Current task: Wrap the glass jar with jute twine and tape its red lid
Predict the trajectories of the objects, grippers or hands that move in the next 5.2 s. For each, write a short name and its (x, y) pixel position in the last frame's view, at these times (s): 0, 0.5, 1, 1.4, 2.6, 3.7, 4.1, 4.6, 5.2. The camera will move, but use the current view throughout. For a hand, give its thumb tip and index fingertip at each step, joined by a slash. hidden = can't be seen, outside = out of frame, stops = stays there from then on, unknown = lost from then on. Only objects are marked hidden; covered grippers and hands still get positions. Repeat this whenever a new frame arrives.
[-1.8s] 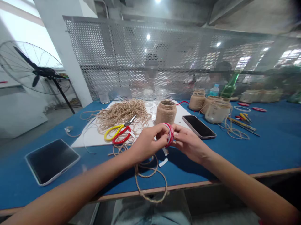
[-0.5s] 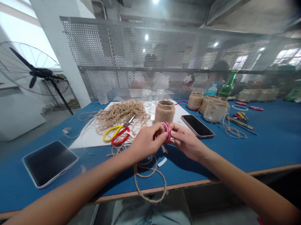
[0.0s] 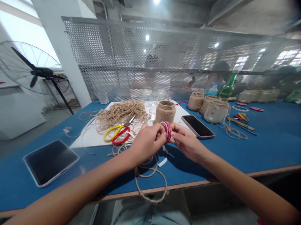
red jar lid: (166, 132) (166, 133) (166, 132) (166, 132) (168, 126) (168, 127) stops
left hand: (165, 134)/(162, 139) (166, 134)/(164, 139) (164, 134)/(165, 138) (165, 134)/(166, 139) (160, 129)/(167, 130) (165, 134)/(164, 135) (165, 134)/(164, 135) (164, 135)/(163, 136) (163, 135)/(163, 136)
right hand: (170, 133)/(169, 133) (172, 133)/(171, 133) (171, 132)/(170, 133) (170, 133)/(169, 134) (174, 127)/(173, 127) (171, 132)/(169, 133) (171, 132)/(169, 134) (169, 133)/(169, 135) (168, 132)/(168, 134)

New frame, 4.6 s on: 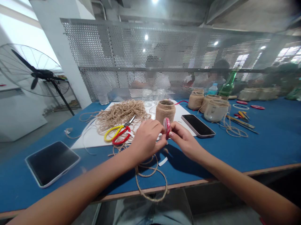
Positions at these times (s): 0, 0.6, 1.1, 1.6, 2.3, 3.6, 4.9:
white tape backing strip: hidden hidden hidden (153, 127) (131, 155) stops
left hand: (164, 135)/(163, 135) (163, 134)/(163, 136) (164, 135)/(163, 136) (157, 125)/(154, 127) (154, 122)/(152, 123) (165, 136)/(162, 137) (166, 137)/(165, 136)
right hand: (169, 132)/(169, 135) (168, 132)/(168, 134) (168, 132)/(169, 134) (173, 134)/(172, 133) (182, 131)/(181, 128) (175, 131)/(174, 131) (176, 130)/(176, 130)

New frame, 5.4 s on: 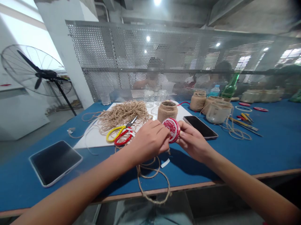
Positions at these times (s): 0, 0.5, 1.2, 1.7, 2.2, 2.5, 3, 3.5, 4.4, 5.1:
white tape backing strip: hidden hidden hidden (172, 138) (175, 145) (177, 153) stops
left hand: (167, 138)/(165, 139) (152, 124)/(150, 126) (150, 123)/(150, 125) (168, 140)/(165, 136) (166, 138)/(165, 137) (167, 138)/(163, 137) (166, 141)/(162, 140) (164, 141)/(161, 139) (165, 142)/(162, 142) (165, 143)/(161, 143)
right hand: (179, 132)/(179, 133) (182, 133)/(182, 132) (184, 129)/(183, 128) (183, 126)/(181, 125) (184, 125)/(182, 125) (181, 127)/(180, 127) (179, 129)/(177, 128) stops

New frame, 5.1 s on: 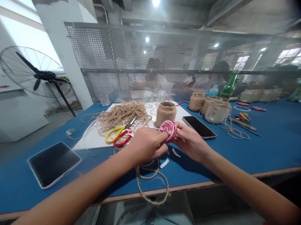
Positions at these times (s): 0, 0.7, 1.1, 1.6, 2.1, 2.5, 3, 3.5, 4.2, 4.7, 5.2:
red jar lid: (168, 131) (170, 128) (172, 128) (172, 129) (171, 129) (172, 130) (174, 134) (178, 127) (184, 121) (178, 116) (166, 114)
white tape roll: (157, 139) (157, 139) (157, 139) (157, 139) (157, 139) (157, 139) (157, 139) (157, 139) (150, 136) (149, 110) (131, 116)
left hand: (164, 143)/(160, 143) (163, 135)/(159, 135) (143, 122)/(139, 125) (153, 123)/(158, 114) (172, 147)/(166, 105) (173, 149)/(169, 107) (174, 161)/(172, 110) (159, 130)/(163, 129) (148, 142)/(145, 144) (145, 112)/(143, 112) (131, 116)/(129, 117)
right hand: (176, 130)/(174, 129) (180, 128)/(179, 128) (184, 128)/(179, 124) (184, 127)/(175, 120) (184, 128)/(175, 119) (182, 126)/(175, 119) (182, 127)/(175, 121) (186, 121)/(179, 116) (192, 117)/(192, 115) (186, 111)/(183, 108) (174, 109)/(171, 106)

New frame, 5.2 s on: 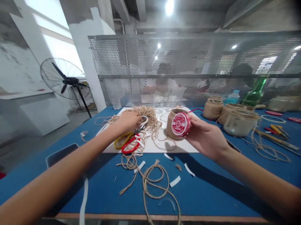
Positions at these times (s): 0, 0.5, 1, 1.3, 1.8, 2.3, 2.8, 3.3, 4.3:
red jar lid: (181, 124) (182, 128) (191, 119) (194, 118) (201, 114) (200, 114) (201, 114) (198, 117) (189, 132)
length of jute twine: (158, 187) (158, 186) (156, 174) (153, 103) (163, 178) (155, 176) (170, 100) (201, 34) (223, 120)
left hand: (141, 122)/(139, 122) (154, 167)/(150, 166) (147, 109)/(142, 111) (127, 36)/(130, 39) (171, 96)/(166, 98) (150, 163)/(156, 160) (155, 83)/(155, 87) (181, 36)/(177, 45) (207, 83)/(206, 86)
right hand: (190, 120)/(186, 116) (189, 124)/(187, 120) (200, 117)/(198, 112) (203, 115)/(202, 109) (210, 112)/(213, 109) (210, 112)/(212, 111) (211, 112)/(213, 111) (204, 115)/(206, 114) (194, 128)/(197, 130)

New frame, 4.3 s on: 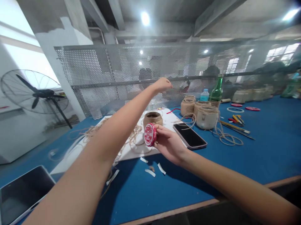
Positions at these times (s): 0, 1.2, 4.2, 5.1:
red jar lid: (150, 134) (149, 130) (167, 147) (167, 147)
length of jute twine: (181, 119) (177, 121) (167, 125) (154, 130)
left hand: (170, 88)/(172, 90) (131, 129)/(131, 129) (38, 70)/(42, 73) (118, 146)/(118, 148)
right hand: (156, 130)/(157, 131) (158, 123)/(155, 123) (191, 133)/(186, 132) (153, 132)/(153, 140)

